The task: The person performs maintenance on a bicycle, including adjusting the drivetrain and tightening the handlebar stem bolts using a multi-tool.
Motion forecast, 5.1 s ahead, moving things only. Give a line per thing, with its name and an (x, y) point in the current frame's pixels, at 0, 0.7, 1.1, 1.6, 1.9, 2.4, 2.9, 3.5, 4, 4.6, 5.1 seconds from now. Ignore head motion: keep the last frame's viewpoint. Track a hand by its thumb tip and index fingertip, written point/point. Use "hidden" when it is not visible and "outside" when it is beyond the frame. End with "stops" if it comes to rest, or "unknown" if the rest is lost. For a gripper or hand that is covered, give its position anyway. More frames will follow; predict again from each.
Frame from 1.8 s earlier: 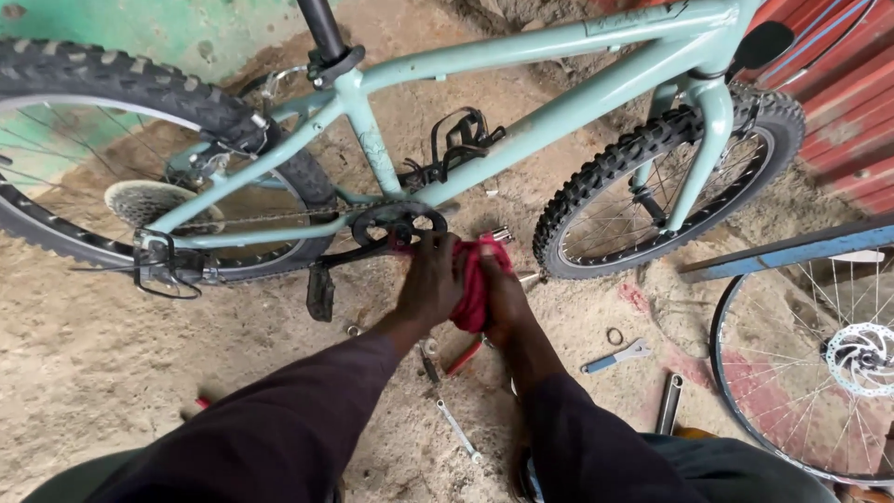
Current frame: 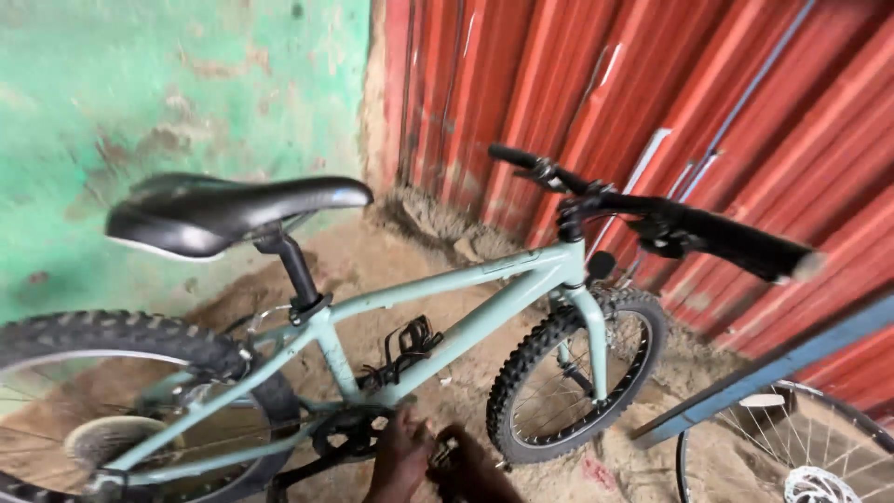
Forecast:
folding hex key multi-tool: (443, 453) (507, 453) (485, 431) (535, 446) (575, 444) (551, 419) (537, 417) (533, 420) (538, 414) (536, 427) (540, 435)
left hand: (432, 432)/(424, 420) (497, 425)/(490, 417) (474, 402)/(489, 419) (419, 380)/(447, 389) (351, 382)/(366, 383) (536, 399)/(531, 392) (523, 393)/(512, 387) (515, 394)/(507, 391) (518, 390)/(518, 391) (521, 403)/(509, 382) (519, 407)/(515, 409)
right hand: (441, 502)/(450, 485) (507, 444)/(508, 465) (503, 420)/(493, 447) (531, 423)/(514, 422) (570, 414)/(558, 412) (531, 429)/(541, 394) (523, 431)/(527, 396) (520, 437)/(521, 402) (522, 434)/(535, 402) (508, 447)/(532, 410) (513, 441)/(522, 420)

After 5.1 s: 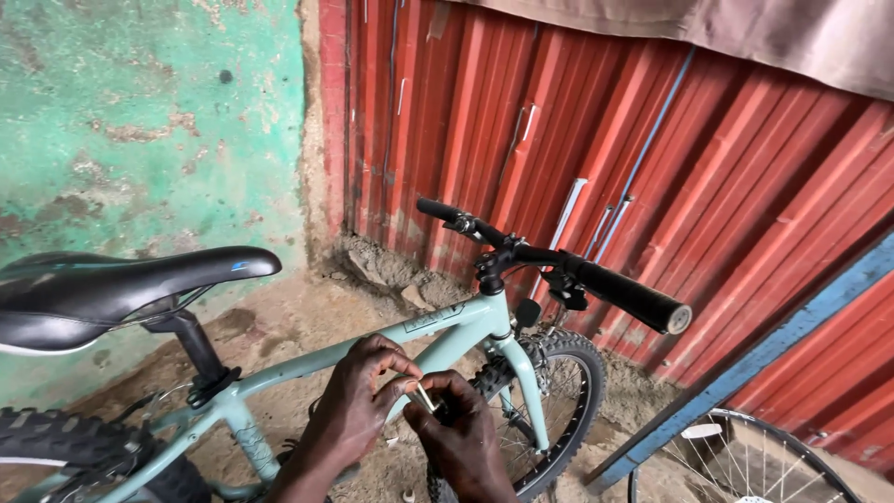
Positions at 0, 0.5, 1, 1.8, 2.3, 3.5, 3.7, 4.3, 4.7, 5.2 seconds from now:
folding hex key multi-tool: (433, 405) (408, 414) (414, 405) (428, 432) (455, 448) (529, 248) (532, 249) (538, 247) (465, 345) (415, 395)
mint green bicycle: (363, 349) (363, 349) (363, 349) (363, 349) (381, 358) (415, 337) (416, 340) (418, 339) (394, 344) (361, 351)
left hand: (415, 382)/(411, 384) (397, 379)/(391, 383) (402, 375)/(428, 385) (437, 391)/(436, 404) (450, 393)/(463, 432) (550, 267)/(546, 268) (553, 267)/(547, 268) (559, 267)/(552, 265) (467, 293)/(471, 296) (403, 347)/(428, 332)
right hand: (407, 413)/(417, 393) (392, 438)/(393, 406) (434, 381)/(425, 402) (454, 384)/(456, 377) (636, 293)/(618, 278) (635, 307)/(631, 306) (635, 308)/(632, 307) (642, 304)/(638, 309) (632, 298)/(634, 291) (445, 402)/(439, 384)

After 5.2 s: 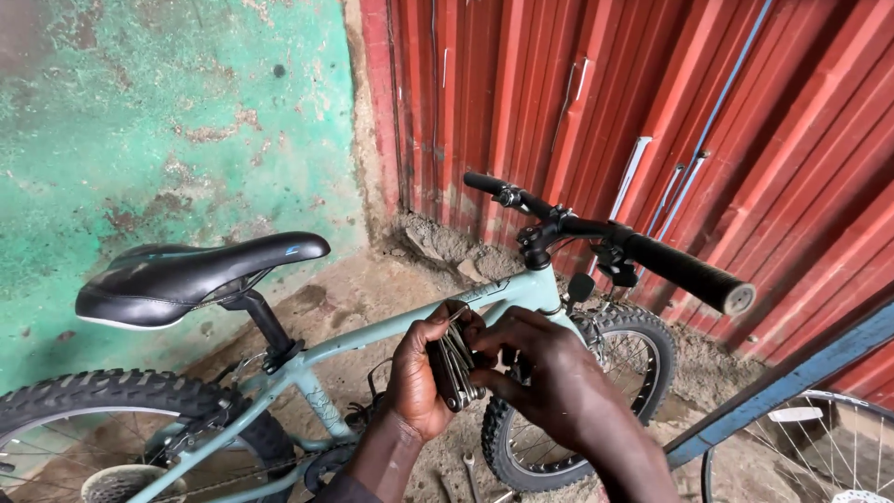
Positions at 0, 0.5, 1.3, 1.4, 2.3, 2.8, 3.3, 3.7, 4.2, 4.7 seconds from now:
folding hex key multi-tool: (454, 367) (440, 368) (452, 383) (455, 388) (450, 381) (444, 389) (446, 382) (429, 371) (436, 349) (550, 238)
left hand: (442, 322)/(467, 308) (428, 316)/(453, 314) (453, 332)/(477, 325) (456, 328)/(482, 323) (451, 326)/(462, 327) (460, 343)/(464, 347) (454, 330)/(463, 325) (417, 315)/(426, 327) (417, 314)/(432, 313) (571, 239)/(568, 249)
right hand: (481, 375)/(476, 358) (474, 378)/(466, 356) (477, 348)/(478, 322) (477, 346)/(477, 330) (476, 356)/(482, 353) (473, 349)/(476, 353) (474, 343)/(476, 334) (453, 384)/(451, 373) (447, 391)/(453, 364) (780, 265)/(771, 275)

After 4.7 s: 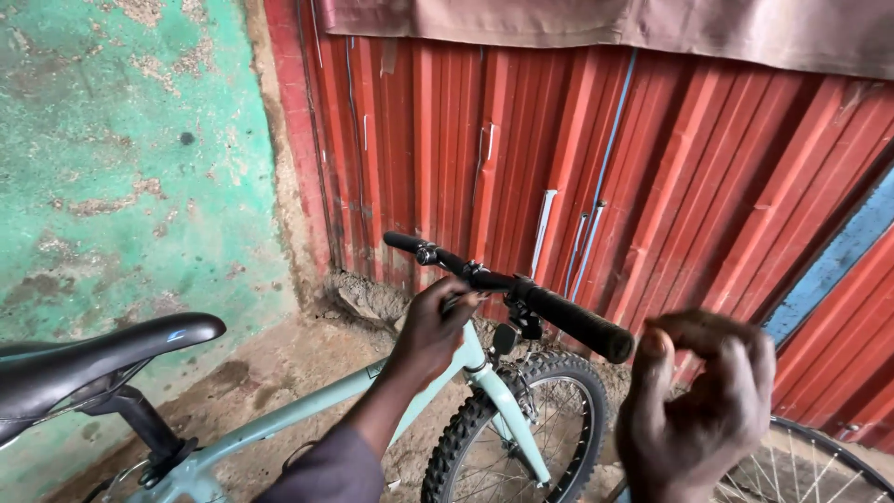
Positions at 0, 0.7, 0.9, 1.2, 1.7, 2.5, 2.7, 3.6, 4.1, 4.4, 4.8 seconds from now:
folding hex key multi-tool: (455, 302) (486, 286) (488, 282) (494, 283) (490, 284) (513, 296) (509, 249) (486, 307) (457, 308) (454, 313) (449, 319)
left hand: (475, 302)/(475, 312) (510, 297)/(502, 297) (508, 296)/(505, 291) (512, 295)/(508, 294) (511, 294)/(503, 300) (533, 331)/(508, 285) (532, 247)/(481, 282) (511, 324)/(506, 320) (470, 316)/(479, 299) (485, 316)/(489, 310) (489, 322)/(489, 311)
right hand: (642, 331)/(638, 339) (603, 346)/(588, 330) (596, 348)/(589, 331) (593, 349)/(585, 331) (582, 346)/(580, 335) (590, 343)/(587, 336) (587, 343)/(586, 336) (586, 346)/(584, 337) (586, 346)/(584, 335) (569, 355)/(551, 358) (512, 377)/(510, 358)

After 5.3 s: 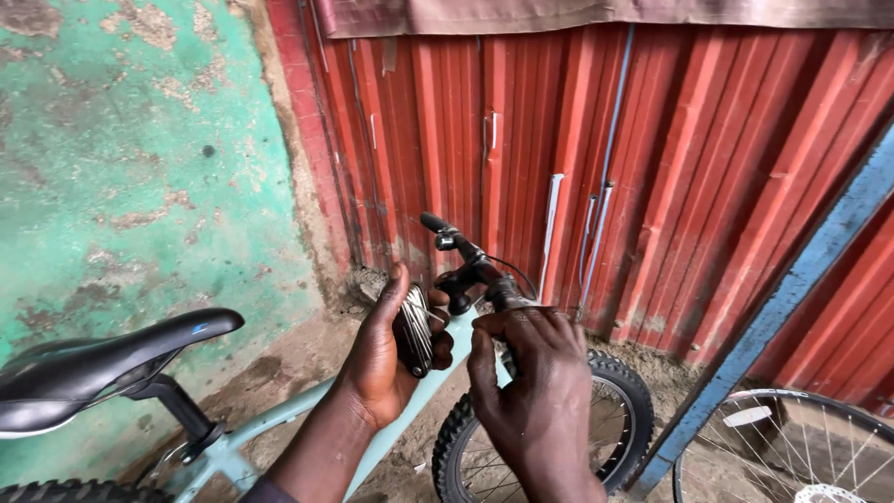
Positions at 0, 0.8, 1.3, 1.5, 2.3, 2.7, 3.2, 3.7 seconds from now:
folding hex key multi-tool: (413, 331) (349, 411) (314, 398) (318, 400) (375, 384) (614, 337) (553, 375) (512, 350)
mint green bicycle: (349, 380) (317, 402) (321, 397) (321, 397) (321, 397) (321, 397) (359, 384) (347, 394)
left hand: (391, 271)/(435, 305) (344, 407)/(364, 381) (328, 417)/(323, 369) (327, 424)/(325, 376) (298, 376)/(382, 331) (491, 313)/(516, 289) (392, 345)/(428, 375) (354, 394)/(385, 433)
right hand: (485, 340)/(483, 339) (522, 326)/(531, 323) (355, 417)/(354, 422) (360, 406)/(350, 422) (356, 383)/(381, 347) (629, 300)/(650, 276) (544, 326)/(545, 334) (504, 324)/(503, 323)

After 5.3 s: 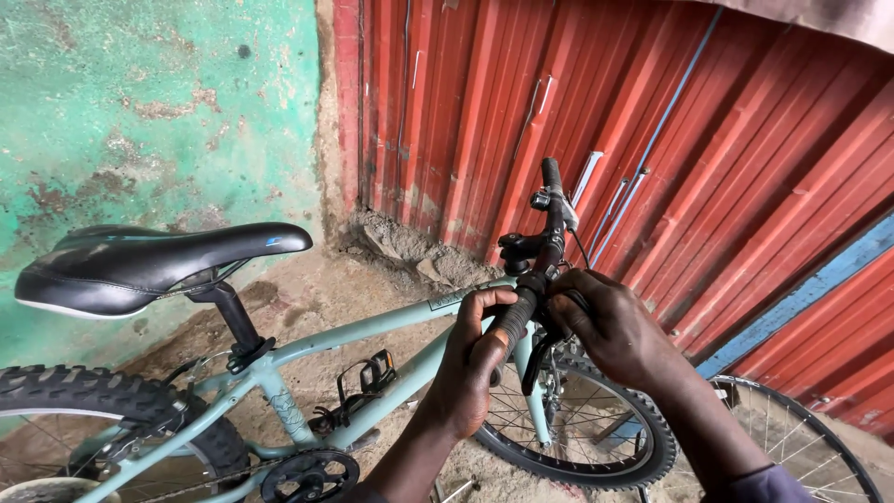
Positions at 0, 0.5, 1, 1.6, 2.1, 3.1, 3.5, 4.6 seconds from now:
folding hex key multi-tool: (564, 307) (567, 299) (582, 288) (597, 280) (593, 286) (588, 291) (569, 294) (634, 268)
left hand: (504, 342)/(516, 301) (517, 342)/(513, 294) (519, 350)/(503, 297) (528, 349)/(515, 295) (524, 350)/(516, 297) (547, 333)/(536, 303) (543, 330)/(533, 311) (518, 327)/(540, 287)
right hand: (557, 299)/(548, 302) (553, 294)/(551, 300) (589, 290)/(544, 256) (632, 263)/(614, 255) (625, 251)/(621, 259) (647, 245)/(624, 243) (584, 252)/(575, 253) (621, 244)/(604, 254)

